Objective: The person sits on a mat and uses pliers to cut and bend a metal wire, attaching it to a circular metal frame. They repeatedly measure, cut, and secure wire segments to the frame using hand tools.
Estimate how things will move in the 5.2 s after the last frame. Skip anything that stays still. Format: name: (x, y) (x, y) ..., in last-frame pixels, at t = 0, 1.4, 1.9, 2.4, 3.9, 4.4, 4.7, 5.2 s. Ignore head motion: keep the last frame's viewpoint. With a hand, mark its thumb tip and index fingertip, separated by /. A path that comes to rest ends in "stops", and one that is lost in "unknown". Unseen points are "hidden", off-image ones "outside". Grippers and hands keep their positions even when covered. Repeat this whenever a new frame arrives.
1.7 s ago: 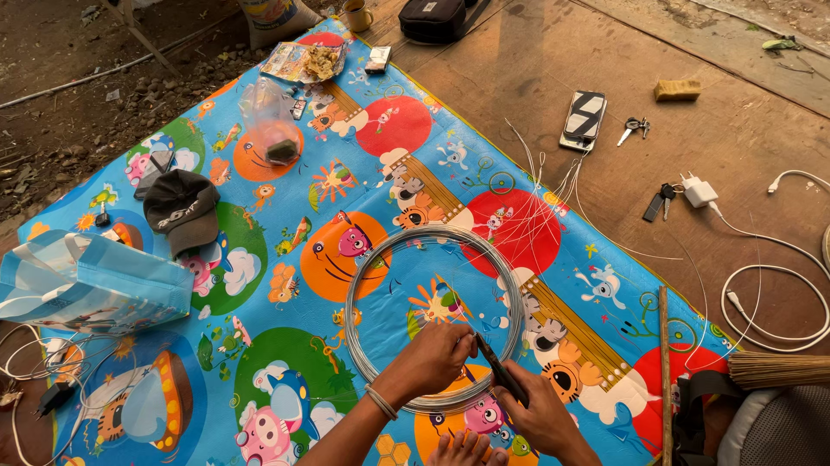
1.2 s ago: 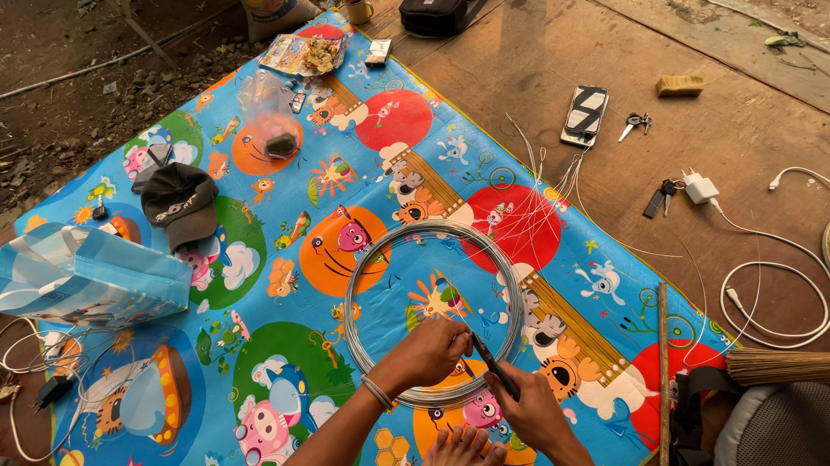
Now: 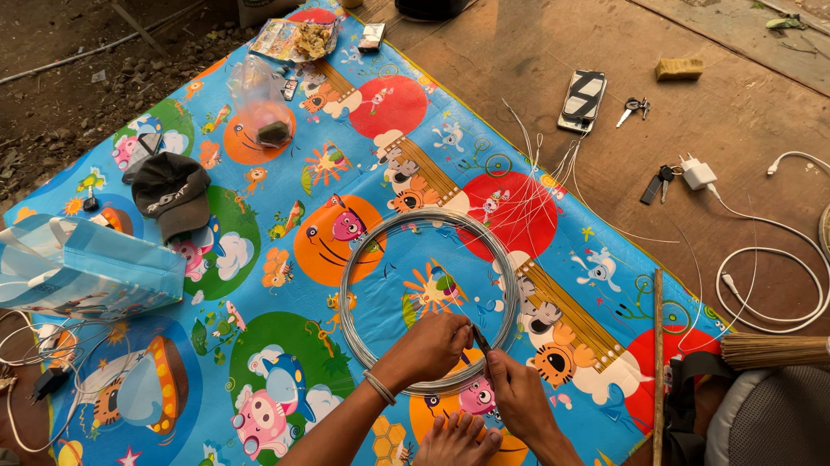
black pliers: (484, 346) hidden (537, 392) stops
thin wire strand: (469, 325) (468, 336) (468, 336) (468, 336) hidden (406, 348) (402, 346) (514, 326)
left hand: (468, 327)/(467, 345) (541, 435)/(558, 398) (563, 427)/(594, 382) (512, 363)/(532, 334) (507, 355)/(506, 343) (501, 337)/(490, 321) (516, 307)/(505, 304) (512, 306)/(506, 311)
right hand: (493, 353)/(495, 382) (543, 334)/(535, 345) (639, 247)/(635, 258) (680, 329)/(687, 332) (511, 344)/(517, 342) (517, 340)/(517, 333) (525, 329)/(527, 322) (518, 328)/(524, 321)

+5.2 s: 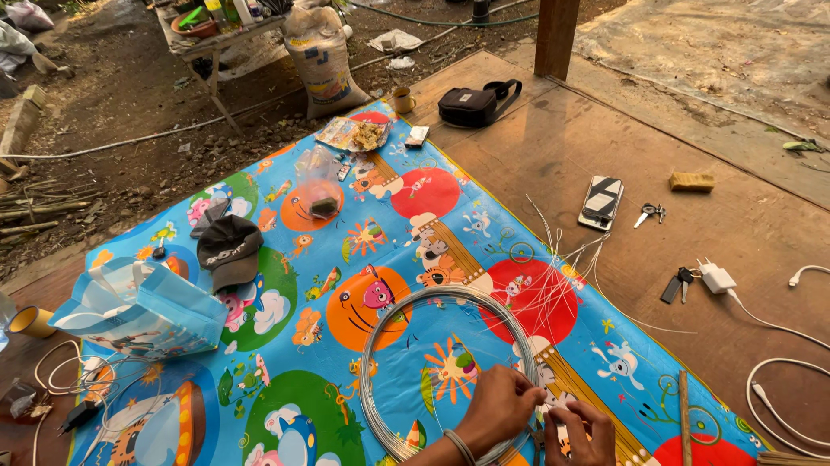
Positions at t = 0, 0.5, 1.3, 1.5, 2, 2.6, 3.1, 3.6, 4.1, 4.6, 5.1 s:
thin wire strand: (542, 404) (553, 393) (557, 395) (566, 404) (557, 399) (504, 423) (426, 397) (509, 426) (530, 426) (542, 422) (541, 427)
left hand: (541, 390)/(535, 395) (545, 391)/(539, 389) (547, 390)/(540, 400) (555, 401)/(549, 404) (541, 398)/(534, 406) (489, 428)/(490, 417) (429, 367)/(424, 389) (476, 399)/(478, 414) (516, 401)/(521, 408) (532, 435)/(535, 428) (520, 442)/(529, 415)
right hand: (547, 416)/(554, 409) (557, 418)/(559, 406) (556, 411)/(559, 403) (563, 413)/(557, 406) (550, 411)/(555, 406) (504, 431)/(505, 427) outside/(451, 447) (545, 436)/(536, 431) (539, 440)/(531, 431) (532, 437)/(527, 432) (550, 432)/(544, 427)

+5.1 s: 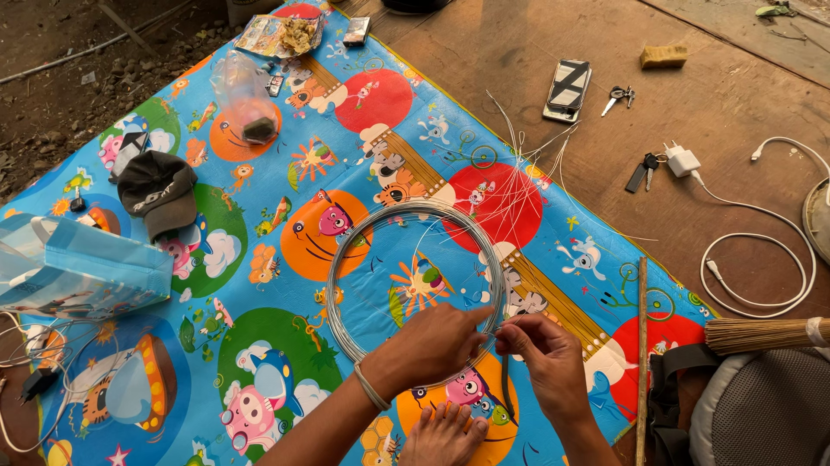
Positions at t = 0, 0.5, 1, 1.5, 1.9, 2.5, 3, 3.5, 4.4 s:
thin wire strand: (493, 333) (501, 329) (505, 334) (521, 345) (539, 342) (502, 333) (526, 346) (517, 343) (517, 340)
left hand: (478, 344)/(487, 318) (477, 334)/(486, 325) (480, 339)/(493, 330) (506, 346)/(502, 343) (529, 346)/(526, 345) (492, 337)/(495, 331) (520, 349)/(515, 349) (507, 346)/(503, 343) (504, 345)/(503, 343)
right hand: (509, 330)/(503, 326) (535, 320)/(521, 324) (533, 326)/(521, 327) (545, 329)/(541, 338) (538, 326)/(533, 315) (501, 351)/(501, 343) (536, 341)/(523, 343) (527, 352)/(528, 341) (525, 347)/(527, 338)

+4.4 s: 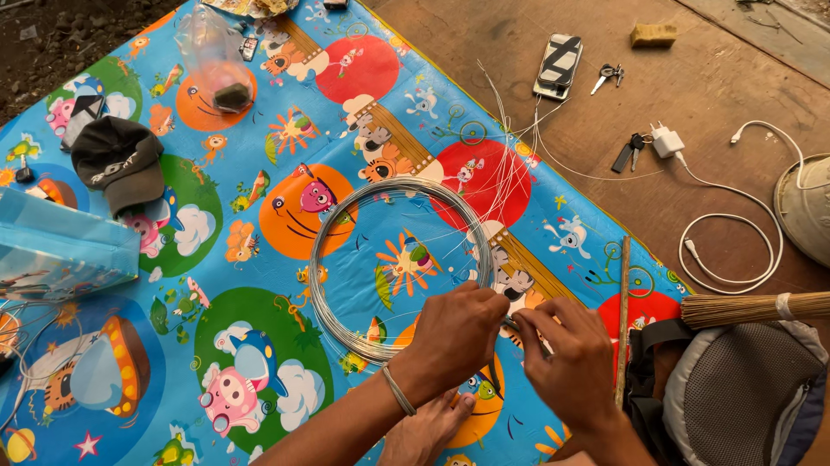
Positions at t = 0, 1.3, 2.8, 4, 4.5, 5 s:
thin wire strand: (510, 318) (521, 331) (524, 288) (513, 295) (513, 305) (511, 290)
left hand: (497, 323)/(496, 322) (508, 326)/(507, 325) (515, 294)/(512, 294) (503, 303)/(504, 293) (496, 306)/(503, 300) (500, 291)/(501, 287)
right hand: (518, 325)/(520, 316) (525, 320)/(517, 326) (529, 288)/(522, 294) (511, 302)/(510, 296) (519, 305)/(507, 306) (523, 295)/(515, 289)

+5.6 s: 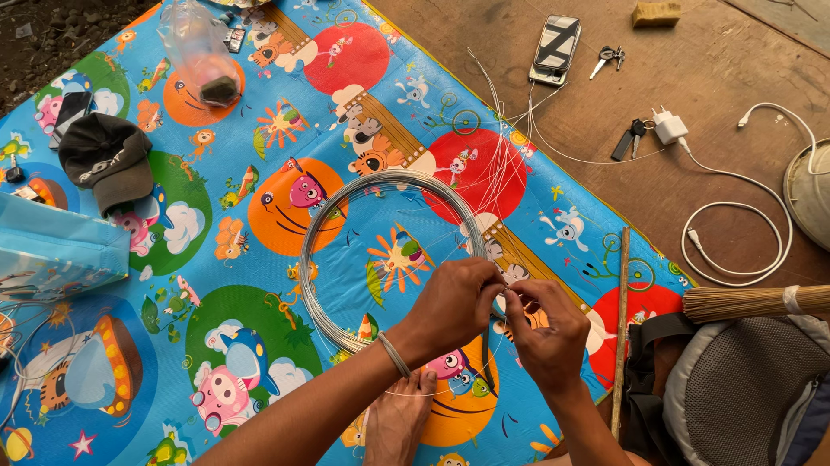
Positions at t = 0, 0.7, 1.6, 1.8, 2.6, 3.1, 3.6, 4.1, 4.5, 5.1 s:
black pliers: (494, 330) (494, 330) (532, 291) (503, 284) (473, 288) (473, 288) (473, 289) (476, 291) (480, 292) (498, 293)
thin wire strand: (504, 290) (508, 297) (448, 243) (450, 252) (448, 256) (449, 256) (448, 257) (450, 259) (454, 257) (488, 266)
left hand: (498, 287)/(497, 288) (494, 291)/(491, 294) (438, 250)/(442, 265) (439, 251)/(445, 264) (444, 265)/(438, 272) (443, 266)/(435, 277) (439, 266)/(433, 276) (434, 274)/(438, 271) (438, 271)/(444, 268) (470, 265)/(479, 268)
right hand: (509, 294)/(514, 290) (508, 304)/(503, 293) (526, 306)/(532, 304) (501, 304)/(515, 289) (475, 313)/(494, 286) (473, 316)/(491, 290) (472, 317)/(491, 290) (474, 319)/(489, 296) (482, 316)/(497, 304) (513, 284)/(500, 272)

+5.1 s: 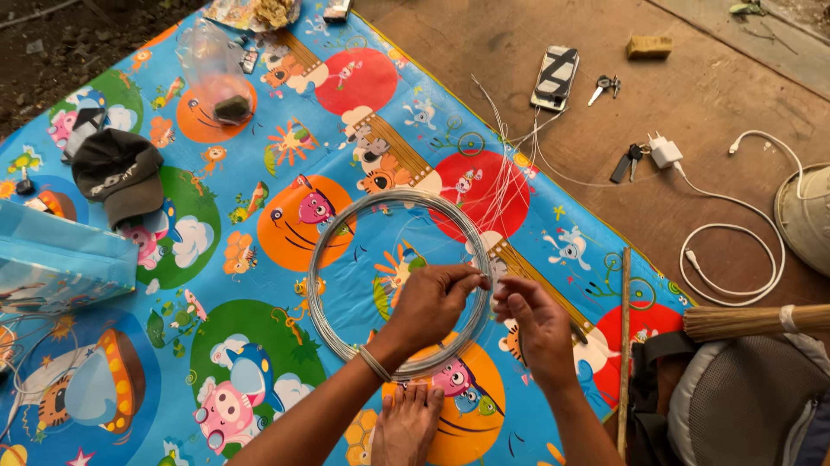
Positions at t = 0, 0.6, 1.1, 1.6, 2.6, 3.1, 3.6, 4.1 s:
black pliers: (504, 307) (522, 308) (522, 308) (522, 308) (522, 308) (531, 322) (444, 341) (444, 338)
thin wire strand: (493, 281) (516, 293) (520, 292) (542, 299) (422, 259) (371, 216) (416, 279) (367, 280)
left hand: (477, 280)/(485, 283) (499, 303)/(504, 323) (455, 307)/(461, 328) (443, 301)/(440, 322) (377, 246)/(397, 250) (375, 247)/(392, 256) (409, 276)/(423, 276) (406, 282)/(422, 276)
right hand: (517, 299)/(504, 287) (548, 280)/(536, 286) (611, 273)/(597, 283) (681, 297)/(664, 312) (527, 291)/(564, 275) (521, 340)/(539, 342) (464, 373)/(437, 352) (462, 347)/(438, 341)

